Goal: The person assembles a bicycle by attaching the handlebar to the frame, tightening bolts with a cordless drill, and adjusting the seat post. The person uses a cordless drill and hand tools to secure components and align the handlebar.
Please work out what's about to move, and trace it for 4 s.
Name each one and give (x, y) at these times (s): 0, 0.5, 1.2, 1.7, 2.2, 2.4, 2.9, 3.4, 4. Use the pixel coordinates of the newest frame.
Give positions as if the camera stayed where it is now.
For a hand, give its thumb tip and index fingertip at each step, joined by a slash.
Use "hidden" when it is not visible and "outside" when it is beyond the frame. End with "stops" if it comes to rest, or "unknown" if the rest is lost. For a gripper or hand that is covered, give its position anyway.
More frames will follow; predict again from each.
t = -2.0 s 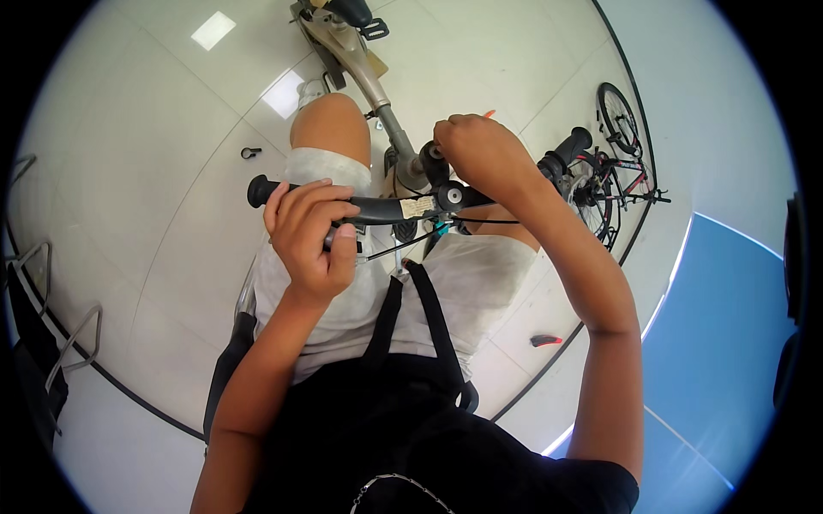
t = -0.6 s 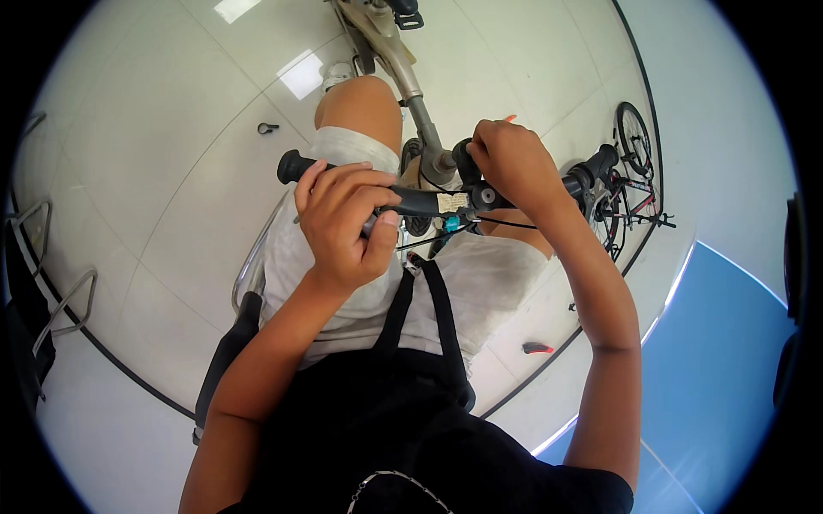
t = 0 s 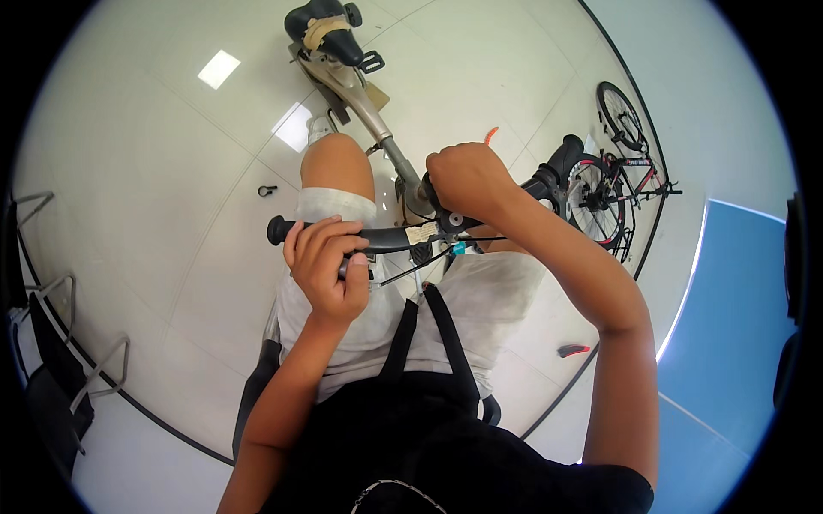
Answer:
small beige bicycle with black handlebar: (411, 184) (412, 165) (423, 166) (424, 159) (423, 154) (431, 159) (406, 126) (353, 55) (292, 19)
left hand: (362, 252)/(361, 248) (333, 250)/(339, 243) (298, 212)/(309, 208) (298, 210)/(305, 206) (312, 207)/(314, 190) (342, 268)/(334, 200) (353, 267)/(338, 201) (333, 160)/(324, 120) (282, 56)/(274, 84)
right hand: (445, 182)/(453, 182) (433, 175)/(441, 176) (577, 285)/(566, 292) (516, 305)/(505, 314) (541, 236)/(554, 222) (560, 183)/(576, 171) (561, 142)/(578, 122) (458, 48)/(468, 31) outside

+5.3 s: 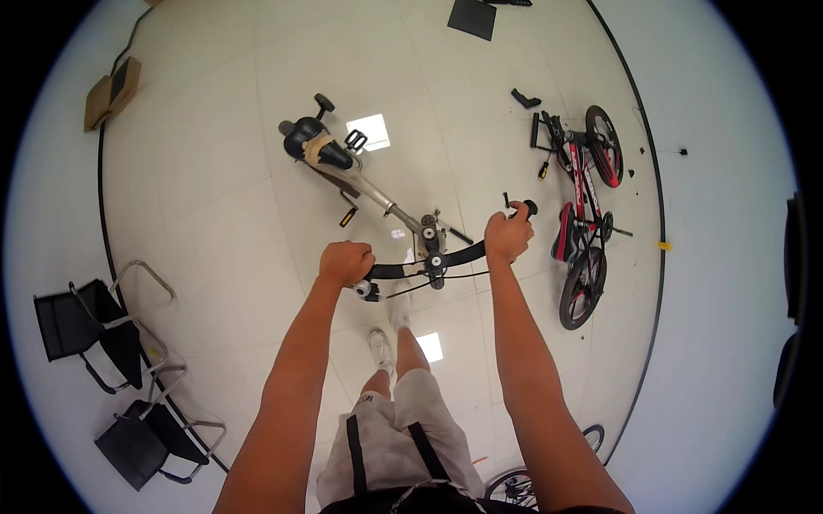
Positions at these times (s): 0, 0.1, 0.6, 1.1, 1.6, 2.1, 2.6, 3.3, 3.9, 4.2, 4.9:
small beige bicycle with black handlebar: (401, 216) (400, 193) (379, 101) (357, 52) (346, 26) outside outside outside outside stops
left hand: (367, 255)/(365, 260) (361, 231)/(360, 236) (343, 141)/(341, 148) (328, 74)/(325, 80) (330, 67)/(333, 77) (393, 9)/(389, 16) outside outside outside outside outside
right hand: (504, 219)/(514, 205) (501, 194)/(510, 182) (456, 87)/(459, 76) (426, 40)/(430, 33) outside outside outside outside outside outside outside

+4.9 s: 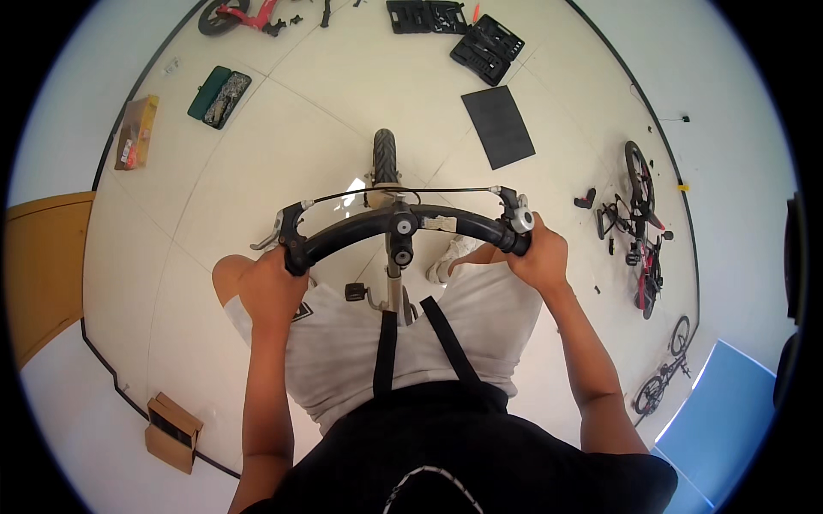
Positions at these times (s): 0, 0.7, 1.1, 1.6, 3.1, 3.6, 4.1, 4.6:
small beige bicycle with black handlebar: (395, 251) (409, 263) (413, 264) (415, 260) (406, 251) (405, 258) (398, 258) (395, 265)
left hand: (302, 257)/(290, 265) (304, 247)/(293, 252) (329, 283)/(318, 286) (335, 284)/(324, 288) (287, 259)/(271, 255) (281, 260)/(264, 254) (269, 275)/(259, 278) (271, 271)/(262, 266)
right hand: (511, 247)/(524, 230) (512, 228)/(519, 218) (513, 197)/(518, 181) (517, 196)/(520, 179) (491, 211)/(495, 193) (487, 212)/(489, 191) (465, 198)/(465, 176) (485, 221)/(483, 201)

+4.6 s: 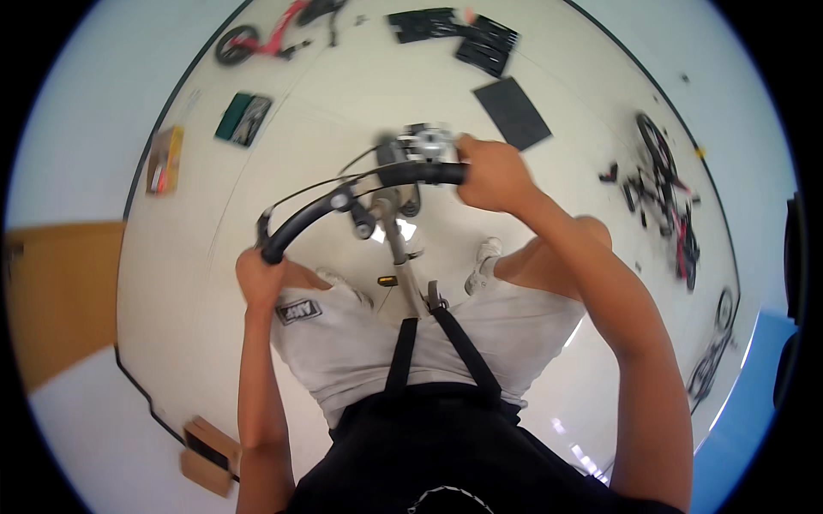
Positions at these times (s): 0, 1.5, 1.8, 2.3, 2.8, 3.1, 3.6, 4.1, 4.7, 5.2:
small beige bicycle with black handlebar: (392, 235) (376, 226) (388, 220) (407, 225) (417, 227) (420, 227) (416, 227) (412, 228) (405, 218) (392, 219)
left hand: (279, 254)/(271, 251) (292, 212)/(288, 213) (300, 204)/(294, 211) (306, 212)/(290, 210) (289, 206)/(276, 205) (292, 207)/(279, 205) (297, 203)/(284, 201) (311, 203)/(297, 199) (331, 210)/(314, 215) (308, 211)/(300, 215)
right hand: (475, 179)/(470, 160) (517, 191)/(518, 166) (520, 196)/(525, 176) (516, 192)/(520, 172) (502, 190)/(505, 172) (507, 187)/(508, 168) (510, 189)/(512, 169) (517, 187)/(523, 170) (524, 179)/(531, 164) (513, 178)/(520, 160)

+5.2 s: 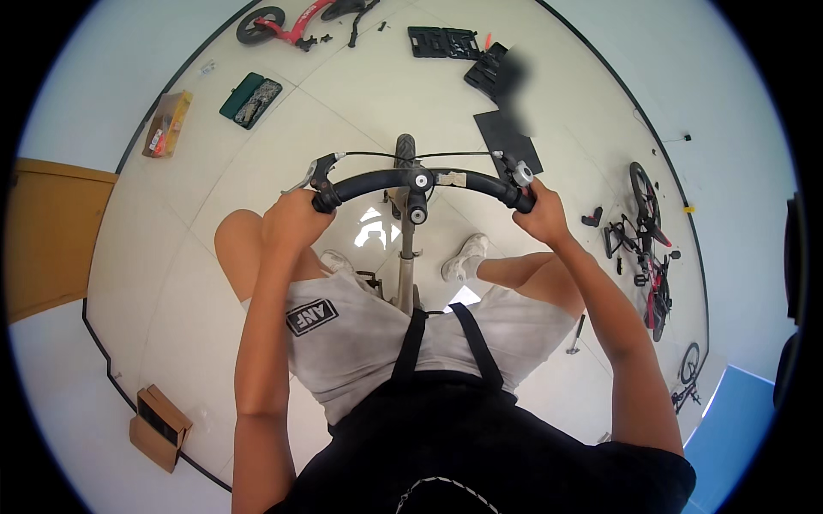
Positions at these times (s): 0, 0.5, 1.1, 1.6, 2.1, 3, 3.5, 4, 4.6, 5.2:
small beige bicycle with black handlebar: (408, 231) (398, 244) (410, 214) (420, 176) (438, 155) (432, 101) (394, 98) (378, 95) (379, 77) (372, 87)
left hand: (329, 212)/(318, 213) (331, 238)/(322, 237) (319, 226)/(309, 225) (292, 175)/(278, 180) (308, 159)/(296, 156) (275, 138)/(266, 134) (256, 82)/(242, 81) (263, 99)/(250, 97) (253, 133)/(233, 127) (233, 141)/(213, 149)
right hand: (519, 210)/(528, 194) (532, 244)/(535, 224) (510, 220)/(520, 201) (503, 190)/(514, 169) (541, 124)/(545, 102) (522, 95)/(523, 64) (489, 134)/(510, 116) (504, 126)/(525, 105) (448, 23)/(449, 26) (370, 20)/(376, 17)

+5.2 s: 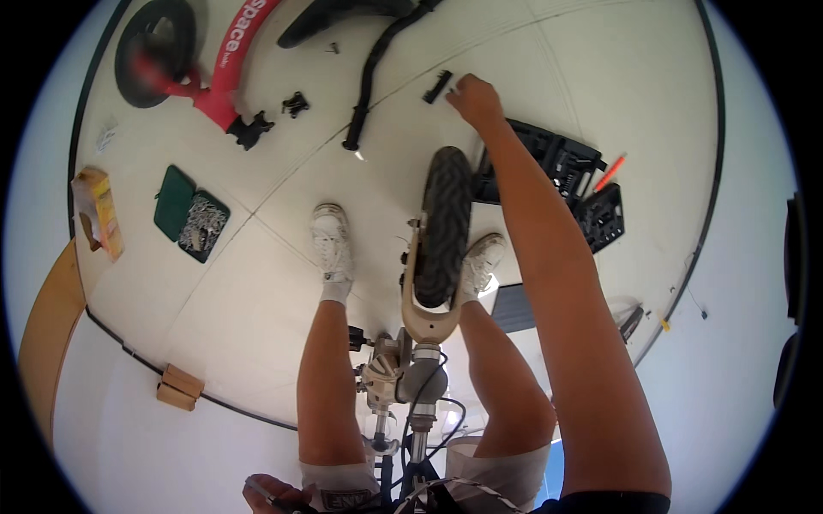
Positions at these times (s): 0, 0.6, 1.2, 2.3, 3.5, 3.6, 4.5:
small beige bicycle with black handlebar: (418, 373) (414, 374) (418, 379) (431, 360) (505, 451) stops
black hex key set: (437, 87) (431, 89) (491, 110) (597, 504) outside outside outside
left hand: (309, 495)/(298, 503) (298, 489)/(286, 507) (316, 503)/(300, 502) (330, 491)/(325, 484) outside outside outside
right hand: (450, 95)/(460, 87) (438, 88)/(451, 99) (467, 117)/(469, 122) outside/(585, 494) outside outside (488, 481)/(475, 477)

